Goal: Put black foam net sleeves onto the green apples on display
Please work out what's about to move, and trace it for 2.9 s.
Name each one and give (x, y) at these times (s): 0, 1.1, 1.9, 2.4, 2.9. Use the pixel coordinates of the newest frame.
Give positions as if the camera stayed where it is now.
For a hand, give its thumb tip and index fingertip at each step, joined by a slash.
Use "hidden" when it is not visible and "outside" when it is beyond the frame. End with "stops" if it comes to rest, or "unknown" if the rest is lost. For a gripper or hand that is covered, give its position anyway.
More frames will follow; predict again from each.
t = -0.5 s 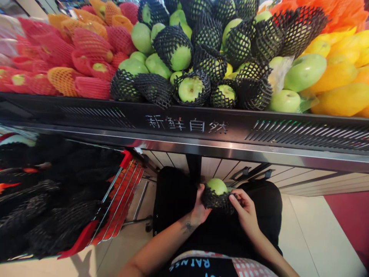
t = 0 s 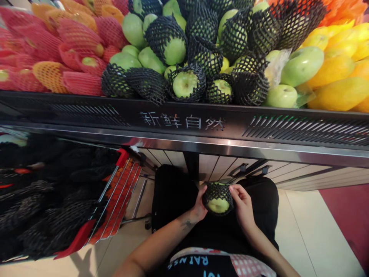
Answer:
green apple: (218, 200) (220, 206) (223, 194) (233, 187) (235, 189)
black foam net sleeve: (218, 195) (220, 201) (220, 191) (229, 187) (228, 188)
left hand: (206, 186)/(214, 186) (209, 191)/(213, 192) (207, 184)/(216, 183) (223, 193)/(219, 193) (217, 186)/(214, 188)
right hand: (230, 187)/(229, 189) (231, 188)/(228, 191) (222, 201)/(226, 186) (235, 191)/(230, 189) (241, 193)/(231, 189)

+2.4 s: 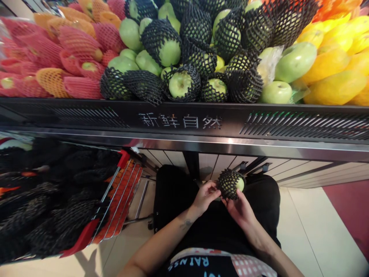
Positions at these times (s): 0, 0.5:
left hand: (222, 191)/(219, 190) (216, 184)/(214, 186)

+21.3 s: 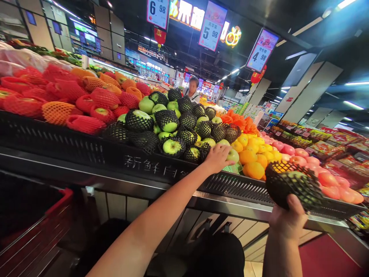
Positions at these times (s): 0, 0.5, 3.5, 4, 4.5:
green apple: (295, 185) (231, 160) (228, 163) stops
black foam net sleeve: (292, 185) (230, 160) (227, 164) stops
green apple: (232, 167) hidden hidden (177, 249) (188, 243)
oblong green fruit: (231, 155) (220, 142) (220, 147) stops
left hand: (234, 162)/(231, 149) (224, 146)/(215, 132) unknown
right hand: (279, 185)/(293, 174) (226, 167)/(232, 154) unknown

